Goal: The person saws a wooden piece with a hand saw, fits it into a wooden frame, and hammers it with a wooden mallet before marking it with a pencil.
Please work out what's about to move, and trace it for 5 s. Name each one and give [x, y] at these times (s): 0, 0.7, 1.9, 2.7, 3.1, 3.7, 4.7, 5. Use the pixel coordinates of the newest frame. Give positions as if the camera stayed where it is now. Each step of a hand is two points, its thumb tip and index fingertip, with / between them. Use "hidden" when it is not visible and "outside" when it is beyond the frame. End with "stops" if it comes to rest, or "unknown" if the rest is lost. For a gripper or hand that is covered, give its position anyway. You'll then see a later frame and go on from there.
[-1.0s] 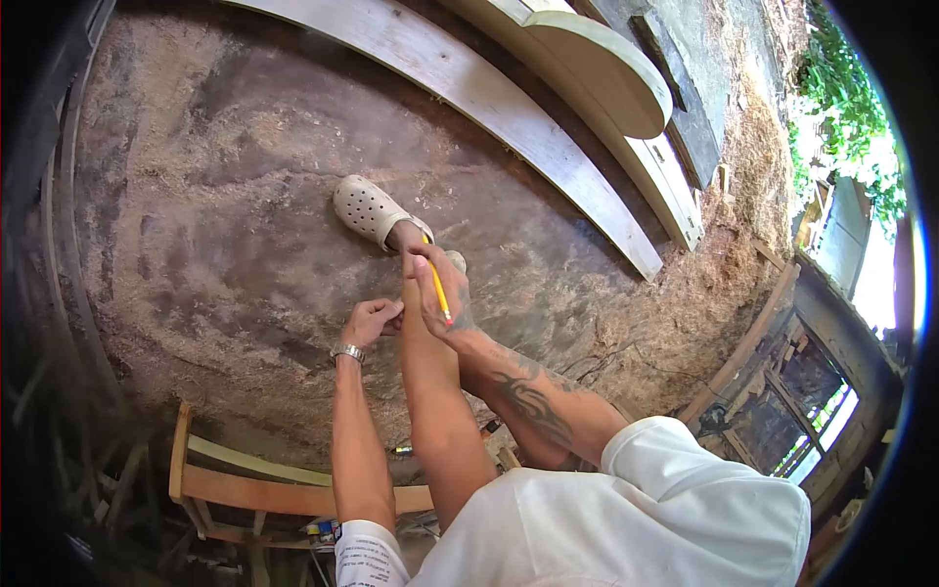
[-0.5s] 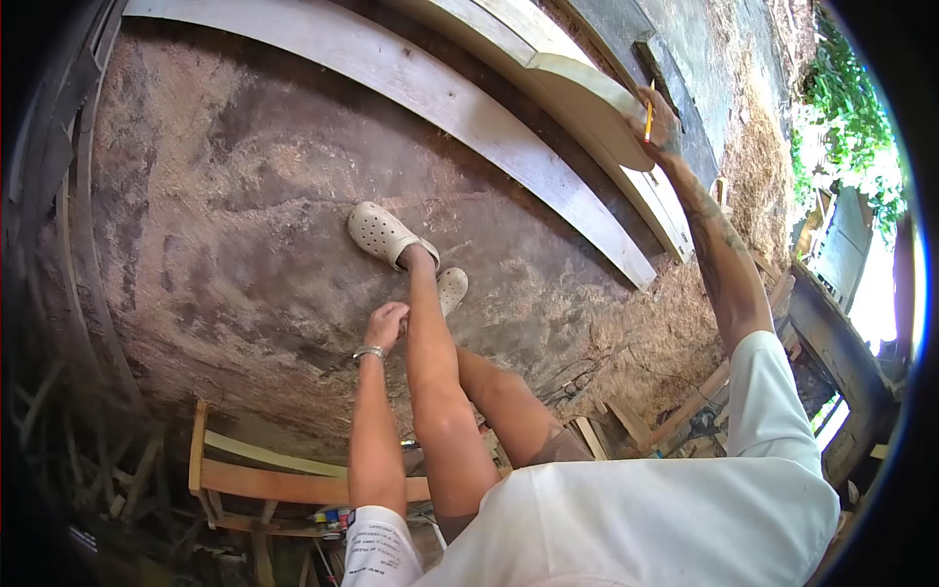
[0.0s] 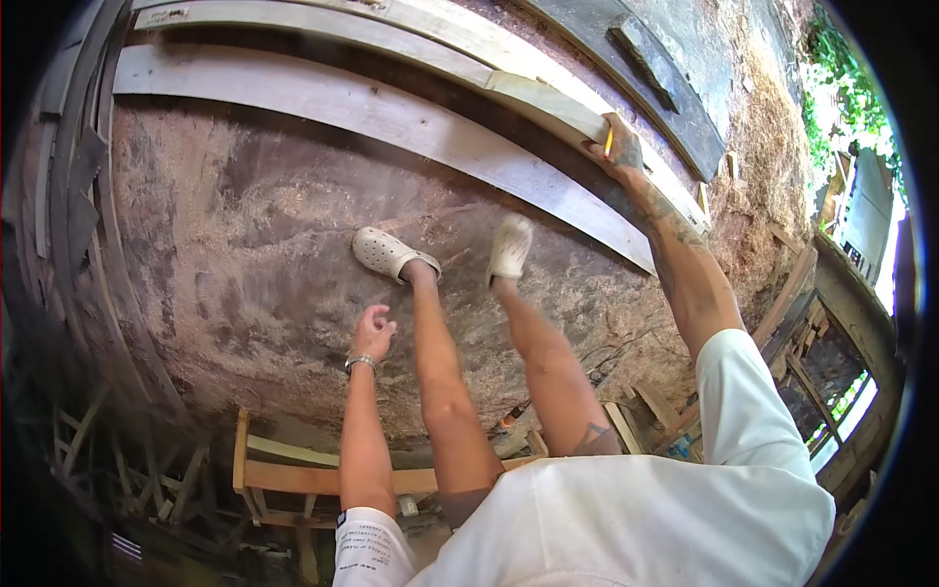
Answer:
yellow pencil: [609, 141] [615, 122] [625, 124] [607, 140] [621, 154] [631, 152] [648, 145] [660, 144]
long wooden board with half-round crest: [540, 114] [557, 101] [530, 98] [556, 109] [568, 128] [566, 150] stops
left hand: [394, 325]/[387, 312] [544, 166]/[517, 149] [575, 122]/[581, 100] [529, 129]/[530, 120] [505, 147]/[507, 140] [510, 146]/[503, 134] unknown
right hand: [587, 144]/[602, 118] [593, 134]/[597, 106] [620, 114]/[610, 107] [601, 162]/[588, 138] [615, 168]/[601, 155] [614, 157]/[605, 144] [640, 138]/[624, 134] [668, 127]/[633, 119]

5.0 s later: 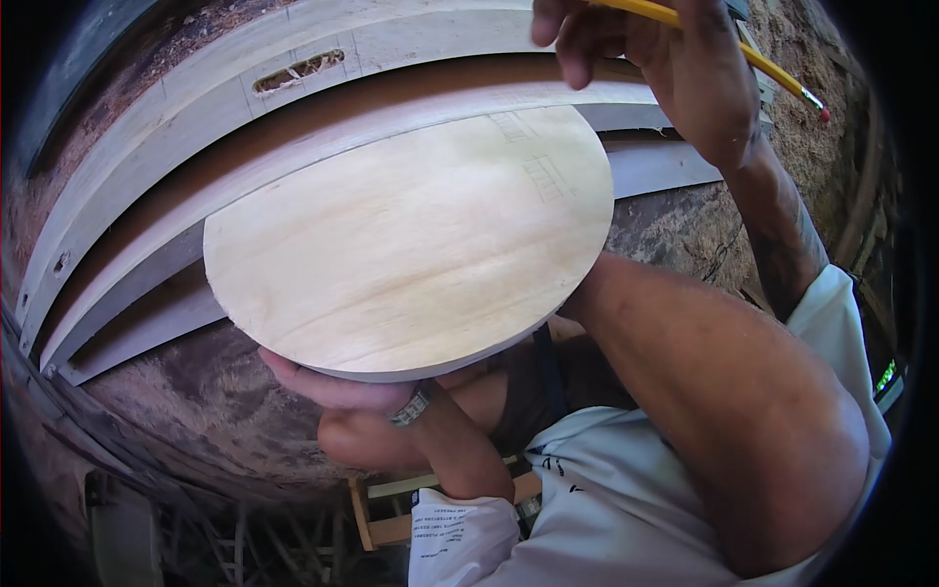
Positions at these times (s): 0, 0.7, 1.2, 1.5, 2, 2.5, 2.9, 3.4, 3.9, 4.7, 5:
yellow pencil: [712, 35] [439, 120] [463, 128] [555, 85] outside [718, 139] [636, 47] [261, 277] [835, 349] [738, 399] [770, 385]
long wooden board with half-round crest: [408, 220] [414, 212] [414, 217] [421, 213] [420, 128] [398, 78] [402, 59] [397, 61] [351, 78] stops
left hand: [267, 354]/[267, 285] [269, 358]/[279, 291] [271, 358]/[281, 293] [272, 358]/[279, 300] [150, 246]/[154, 186] [127, 242]/[152, 193] [134, 264]/[151, 200] [139, 259]/[163, 218] [538, 574]/[521, 560] [873, 402]/[867, 394] [862, 360]/[857, 350]
right hand: outside [393, 139]/[386, 171] [411, 165]/[405, 190] [509, 123]/[500, 150] outside [706, 90]/outside [636, 10]/outside [143, 436]/[128, 72] [826, 368]/[827, 350] [735, 405]/[731, 407] [770, 389]/[766, 393]

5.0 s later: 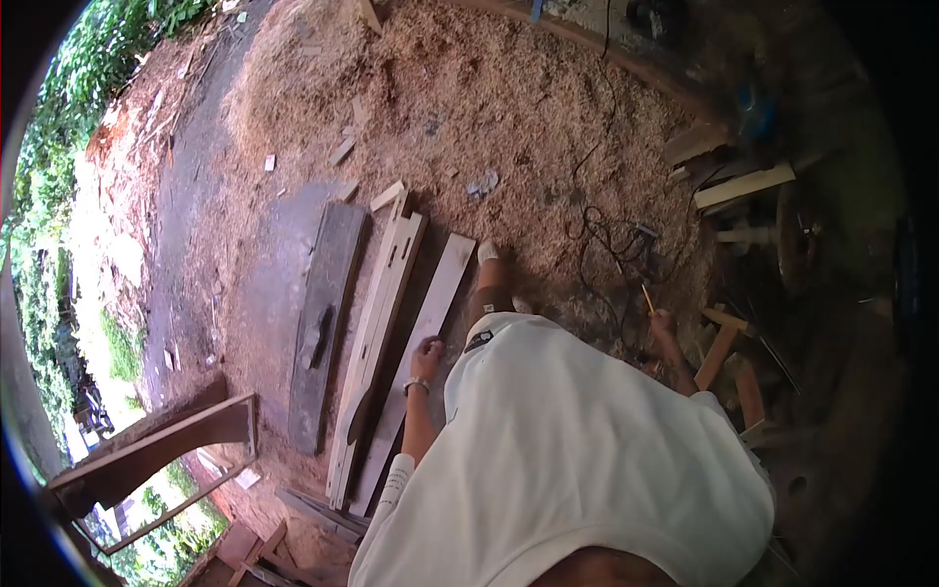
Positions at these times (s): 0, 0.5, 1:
yellow pencil: [648, 301] [599, 113] outside
left hand: [438, 341]/[440, 337] [390, 180]/[379, 172] [374, 105]/[370, 108]
right hand: [650, 306]/[652, 312] [601, 122]/[603, 129] outside/[564, 4]

